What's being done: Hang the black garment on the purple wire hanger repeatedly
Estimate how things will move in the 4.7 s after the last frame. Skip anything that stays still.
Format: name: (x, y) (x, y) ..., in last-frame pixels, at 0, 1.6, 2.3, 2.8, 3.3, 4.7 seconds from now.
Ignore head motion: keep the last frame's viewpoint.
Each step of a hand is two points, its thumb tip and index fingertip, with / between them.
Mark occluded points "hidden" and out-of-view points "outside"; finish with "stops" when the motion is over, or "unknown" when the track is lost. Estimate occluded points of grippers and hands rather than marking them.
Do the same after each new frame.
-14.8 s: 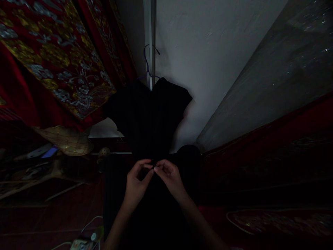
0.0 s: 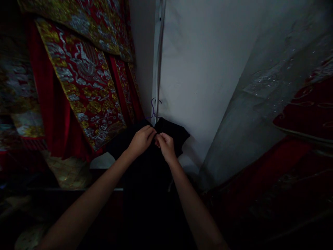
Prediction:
black garment: (152, 167) (155, 214) (155, 191) (150, 183) (149, 184) (149, 181)
left hand: (155, 133)/(156, 137) (156, 169)/(160, 174) (138, 193)/(134, 195) (135, 178)/(132, 183) (121, 168)/(125, 167) (123, 148)/(121, 153)
right hand: (157, 134)/(156, 140) (155, 169)/(146, 170) (164, 160)/(164, 159) (158, 135)/(156, 136) (164, 143)/(163, 142) (162, 140)/(163, 142)

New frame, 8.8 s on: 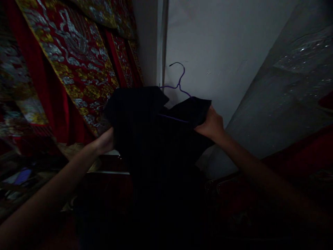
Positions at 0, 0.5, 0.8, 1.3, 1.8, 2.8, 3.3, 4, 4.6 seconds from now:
black garment: (160, 149) (155, 164) (152, 157) (150, 162) (165, 163) (163, 163) (157, 161) (159, 208) (170, 182)
purple wire hanger: (177, 94) (163, 108) stops
right hand: (188, 123)/(194, 107) (173, 133)/(172, 109) (168, 144)/(167, 151) (163, 165)/(163, 177) (163, 170)/(164, 179) (170, 124)/(167, 133) (162, 154)/(161, 161) (151, 172)/(152, 162) (174, 135)/(169, 131)

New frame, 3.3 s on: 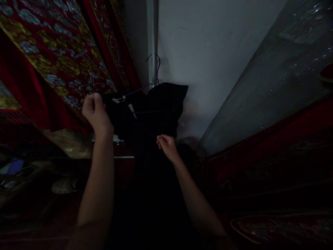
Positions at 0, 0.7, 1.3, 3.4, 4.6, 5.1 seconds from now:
black garment: (152, 142) (155, 183) (165, 160) (159, 146) (151, 173) (157, 132)
purple wire hanger: (155, 85) (155, 85) (155, 85) (155, 85) (128, 131) (153, 68)
left hand: (98, 97)/(104, 99) (147, 138)/(149, 138) (147, 157)/(151, 156) (122, 99)/(123, 95) (130, 132)/(126, 142) (135, 122)/(139, 108)
right hand: (157, 136)/(157, 143) (147, 153)/(147, 144) (169, 116)/(164, 113) (207, 98)/(187, 105) (169, 124)/(167, 126) (198, 82)/(192, 87)

